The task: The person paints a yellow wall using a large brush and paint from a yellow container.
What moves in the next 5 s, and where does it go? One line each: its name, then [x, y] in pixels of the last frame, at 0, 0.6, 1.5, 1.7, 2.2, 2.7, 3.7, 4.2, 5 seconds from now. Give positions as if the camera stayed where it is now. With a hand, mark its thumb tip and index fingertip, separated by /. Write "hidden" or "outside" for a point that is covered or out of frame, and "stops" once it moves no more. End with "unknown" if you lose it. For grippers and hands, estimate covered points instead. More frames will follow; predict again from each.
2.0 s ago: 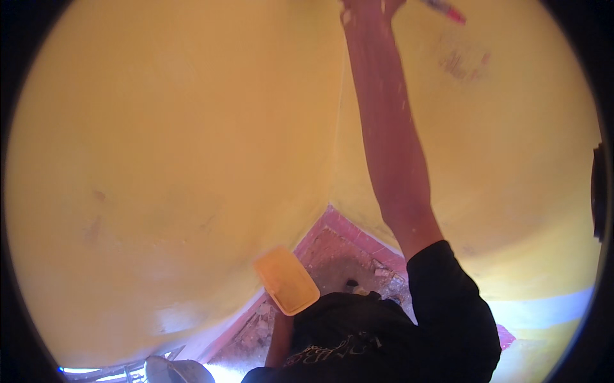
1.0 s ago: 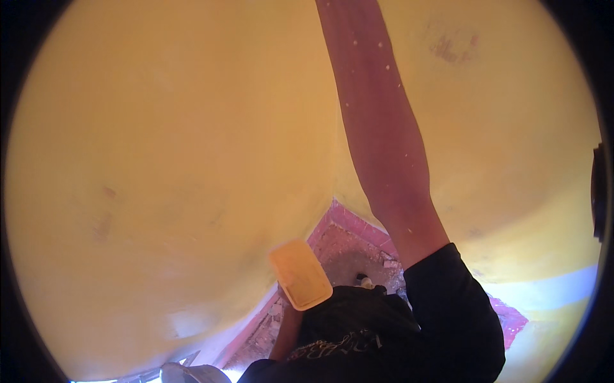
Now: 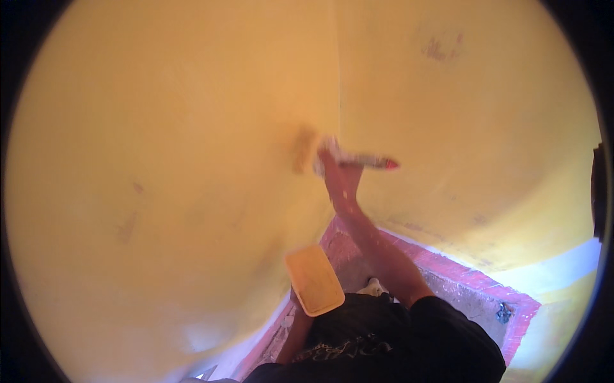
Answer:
large paintbrush with red-tipped handle: [340, 157] [313, 95] [315, 192] [309, 209] outside outside [346, 290] [353, 279] [366, 278]
rectangular yellow paint container: [315, 281] [317, 278] hidden hidden hidden hidden [332, 291] [338, 283] [352, 284]
right hand: [325, 144]/[330, 142] [288, 81]/[297, 95] [293, 195]/[293, 185] [308, 207]/[293, 202] [148, 3]/outside [114, 10]/[114, 2] [345, 297]/[349, 290] [353, 286]/[360, 275] [364, 285]/[369, 276]

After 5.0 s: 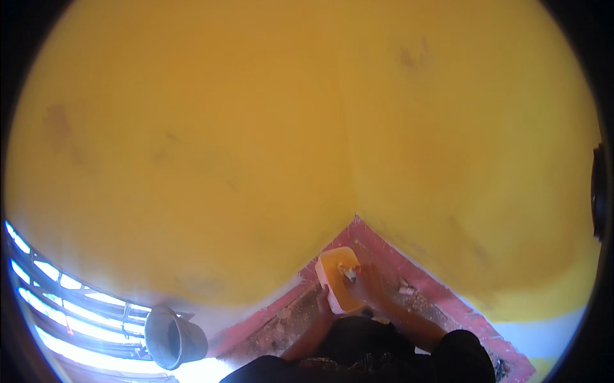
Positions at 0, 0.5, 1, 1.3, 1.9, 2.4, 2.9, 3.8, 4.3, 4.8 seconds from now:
large paintbrush with red-tipped handle: [349, 274] [353, 272] [359, 272] [371, 274] [370, 265] [359, 256] [352, 257] [356, 262] [356, 260] [366, 250]
rectangular yellow paint container: [340, 281] [341, 282] [344, 278] [345, 275] [345, 267] [347, 269] [340, 268] [341, 270] [341, 268] [336, 268]
left hand: [323, 286]/[339, 280] [326, 286]/[342, 277] [328, 283]/[346, 273] [328, 280]/[346, 266] [329, 274]/[348, 261] [334, 274]/[349, 266] [326, 274]/[341, 266] [326, 274]/[342, 268] [323, 274]/[340, 267] [313, 274]/[332, 262]
right hand: [344, 280]/[354, 274] [350, 277]/[357, 275] [356, 275]/[361, 270] [363, 274]/[364, 268] [364, 268]/[369, 263] [355, 264]/[366, 257] [348, 261]/[359, 253] [351, 265]/[357, 262] [350, 266]/[357, 263] [356, 254]/[363, 246]

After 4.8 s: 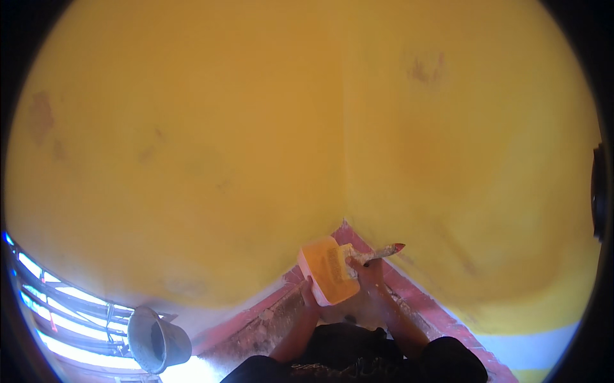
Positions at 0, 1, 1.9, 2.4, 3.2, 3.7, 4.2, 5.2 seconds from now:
large paintbrush with red-tipped handle: [359, 256] [360, 246] [373, 82] outside [347, 3] outside [360, 122] outside
right hand: [350, 259]/[355, 252] [354, 243]/[354, 234] [389, 86]/[374, 78] outside outside outside [377, 128]/[368, 120] outside

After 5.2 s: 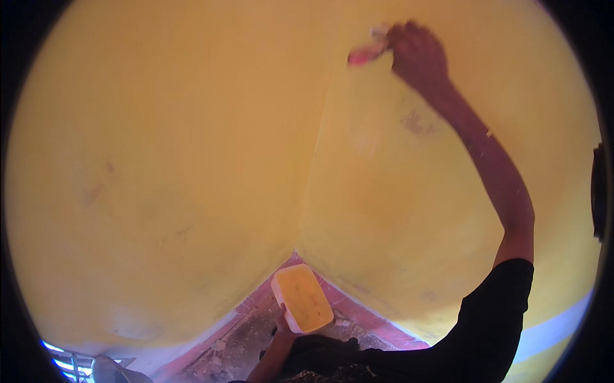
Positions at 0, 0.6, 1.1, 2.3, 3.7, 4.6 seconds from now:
large paintbrush with red-tipped handle: [381, 44] [391, 43] [330, 144] [349, 178] [371, 229] [326, 291]
right hand: [399, 47]/[390, 39] [411, 52]/[405, 49] [347, 146]/[342, 143] [364, 179]/[353, 174] [370, 237]/[371, 225] [325, 297]/[333, 288]

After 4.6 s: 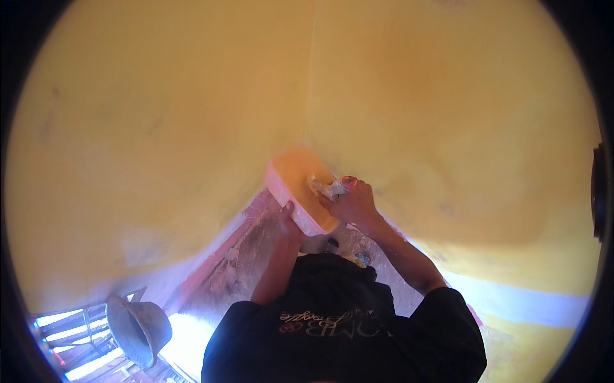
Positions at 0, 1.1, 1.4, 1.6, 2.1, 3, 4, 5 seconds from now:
large paintbrush with red-tipped handle: [328, 190] [355, 164] [444, 57] hidden [389, 14] outside outside [416, 37]
rectangular yellow paint container: [301, 191] [312, 186] [313, 185] [312, 191] [311, 189] [314, 191] hidden [313, 197]
right hand: [326, 198]/[337, 187] [342, 170]/[347, 161] [418, 50]/[426, 45] outside [406, 21]/[401, 10] [476, 12]/outside outside [431, 45]/[424, 36]

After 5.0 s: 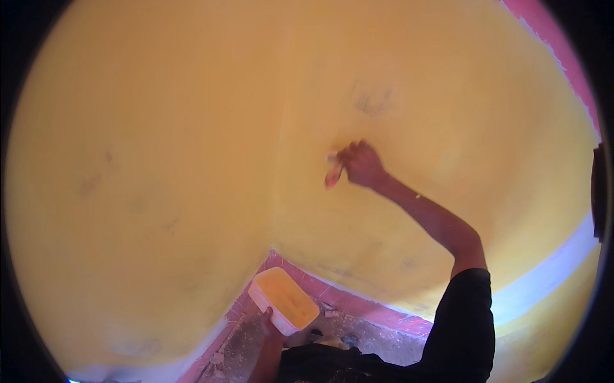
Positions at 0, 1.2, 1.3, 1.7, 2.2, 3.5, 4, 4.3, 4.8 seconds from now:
large paintbrush with red-tipped handle: [338, 163] [377, 88] [342, 185] [382, 126] [338, 207] [338, 189] [339, 174] [335, 151] [339, 115]
right hand: [350, 166]/[344, 160] [391, 93]/[381, 79] [356, 179]/[345, 172] [389, 137]/[383, 122] [351, 205]/[341, 200] [346, 191]/[341, 185] [352, 175]/[343, 169] [346, 154]/[339, 146] [352, 119]/[346, 114]

